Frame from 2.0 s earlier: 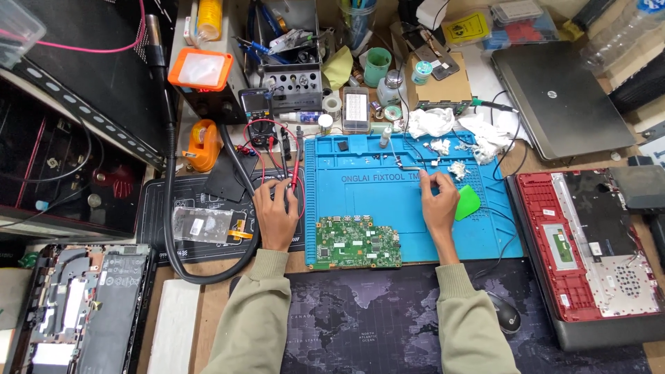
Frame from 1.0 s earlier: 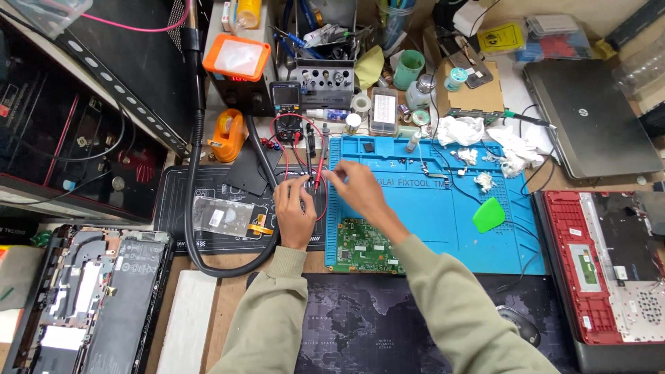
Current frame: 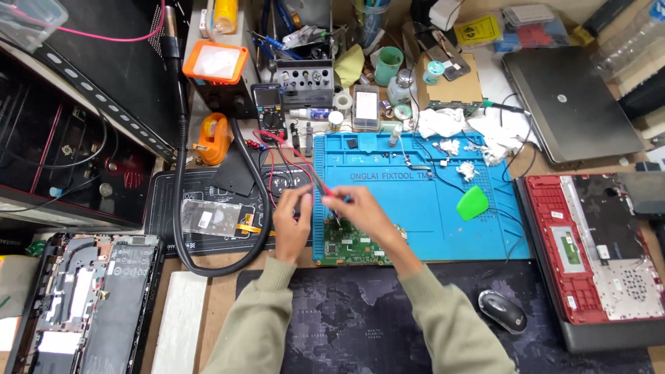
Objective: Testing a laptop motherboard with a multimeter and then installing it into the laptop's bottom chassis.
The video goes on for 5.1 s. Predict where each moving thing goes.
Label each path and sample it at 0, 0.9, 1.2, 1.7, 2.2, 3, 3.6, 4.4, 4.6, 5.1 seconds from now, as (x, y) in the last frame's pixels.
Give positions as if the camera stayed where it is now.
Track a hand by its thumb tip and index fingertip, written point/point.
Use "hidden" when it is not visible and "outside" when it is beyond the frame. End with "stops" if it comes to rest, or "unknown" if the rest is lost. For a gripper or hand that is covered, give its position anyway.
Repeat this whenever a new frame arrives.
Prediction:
red multimeter probe: (327, 193) (404, 239) (383, 215) (369, 229) stops
black multimeter probe: (295, 203) (289, 233) (283, 210) (278, 215) (290, 217) (301, 219) (308, 220) stops
left hand: (307, 195)/(314, 187) (293, 232)/(301, 221) (296, 213)/(302, 199) (295, 211)/(300, 203) (308, 212)/(313, 206) (318, 213)/(323, 209) (325, 218)/(328, 215) stops
right hand: (325, 201)/(323, 205) (407, 231)/(396, 238) (376, 218)/(375, 216) (361, 229)/(360, 222) (357, 227)/(358, 223) (364, 224)/(362, 219) (362, 227)/(360, 227) stops

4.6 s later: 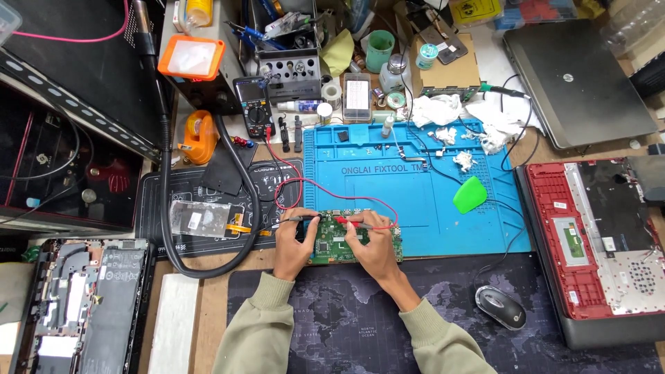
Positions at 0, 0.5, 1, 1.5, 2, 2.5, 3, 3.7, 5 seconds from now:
red multimeter probe: (356, 223) (357, 223) (357, 223) (357, 223) (358, 223) (357, 223) (377, 230) (379, 227) (412, 223)
black multimeter probe: (298, 218) (298, 218) (298, 218) (298, 218) (299, 218) (296, 217) (287, 239) (289, 218) (290, 220)
left hand: (315, 216)/(318, 214) (313, 216)/(318, 214) (313, 217)/(318, 215) (313, 215)/(317, 214) (313, 215)/(317, 213) (312, 214)/(316, 214) (300, 238)/(305, 239) (302, 218)/(307, 219) (302, 220)/(307, 220)
right hand: (350, 224)/(348, 224) (350, 225)/(348, 223) (350, 226)/(348, 224) (350, 224)/(348, 224) (350, 223)/(348, 224) (347, 223)/(346, 223) (376, 227)/(371, 226) (375, 226)/(372, 226) (405, 223)/(398, 216)

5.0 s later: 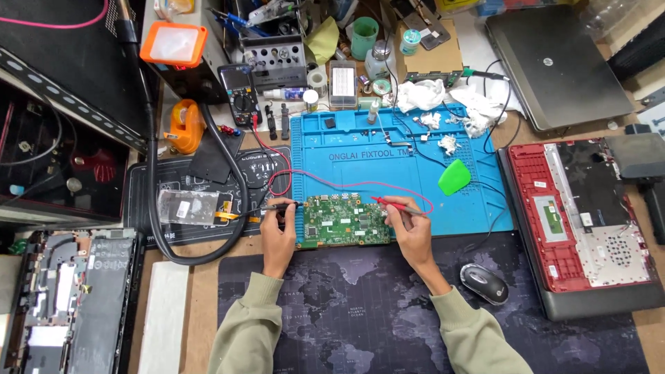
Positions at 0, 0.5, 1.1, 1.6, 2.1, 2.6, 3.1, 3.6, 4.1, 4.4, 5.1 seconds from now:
red multimeter probe: (397, 206) (401, 210) (402, 211) (402, 210) (406, 207) (405, 208) (399, 191) (393, 207) stops
black multimeter probe: (277, 207) (276, 207) (277, 207) (278, 208) (278, 208) (280, 211) (273, 213) (276, 227) (290, 233) stops
left hand: (290, 206)/(294, 206) (288, 205)/(293, 204) (288, 205)/(294, 204) (289, 206)/(294, 205) (289, 206)/(294, 206) (290, 208)/(297, 204) (287, 209)/(293, 205) (286, 226)/(292, 227) (306, 233)/(309, 233) stops
right hand: (390, 206)/(384, 200) (395, 208)/(391, 209) (396, 210)/(393, 212) (394, 212)/(392, 213) (397, 205)/(393, 205) (396, 205)/(394, 202) (394, 189)/(389, 186) (388, 206)/(383, 206) (389, 205)/(385, 205) (389, 206)/(386, 206) (384, 207)/(379, 207)

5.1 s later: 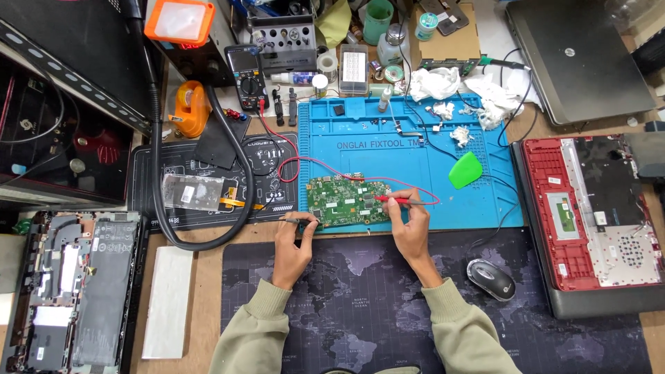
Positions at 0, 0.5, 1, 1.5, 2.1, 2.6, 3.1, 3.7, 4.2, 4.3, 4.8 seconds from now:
right hand: (392, 198)/(387, 198) (391, 197)/(387, 195) (390, 197)/(386, 195) (391, 196)/(385, 195) (391, 196)/(386, 194) (391, 195)/(386, 194) (393, 196)/(388, 194) (399, 210)/(395, 208) stops

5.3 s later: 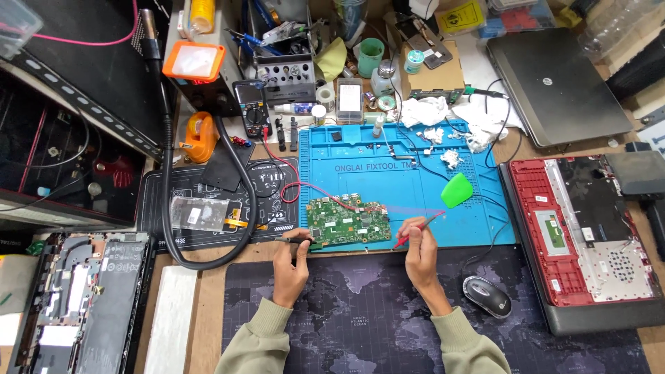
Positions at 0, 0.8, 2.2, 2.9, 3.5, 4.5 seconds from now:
red multimeter probe: (414, 231) (293, 214) (284, 162) stops
black multimeter probe: (294, 240) (291, 230) (280, 171) stops
left hand: (304, 240)/(310, 232) (293, 240)/(301, 225) (298, 231)/(299, 222) (302, 231)/(303, 232) (307, 233)/(308, 232) (314, 237)/(311, 222)
right hand: (415, 225)/(401, 236) (286, 229)/(292, 226) (373, 209)/(376, 190) (379, 211)/(382, 202) stops

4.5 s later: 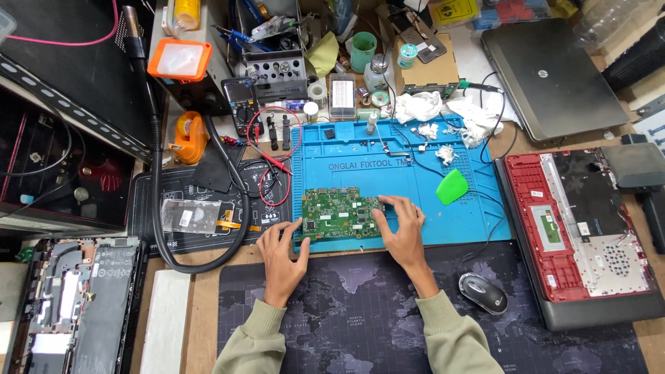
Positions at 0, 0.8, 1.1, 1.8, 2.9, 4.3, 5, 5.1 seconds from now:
small crumpled white tissue: (445, 154) (445, 154) (445, 154) (445, 154) (445, 154) (446, 151) (413, 160) (402, 163)
left hand: (307, 238)/(304, 222) (321, 243)/(315, 221) (314, 236)/(313, 222) (307, 178)/(312, 179) (310, 173)/(307, 177) stops
right hand: (376, 209)/(376, 198) (386, 204)/(389, 201) (385, 205)/(389, 199) (383, 204)/(388, 198) (413, 156)/(432, 144) (412, 157)/(434, 153) (414, 168)/(418, 158) (403, 168)/(403, 159)

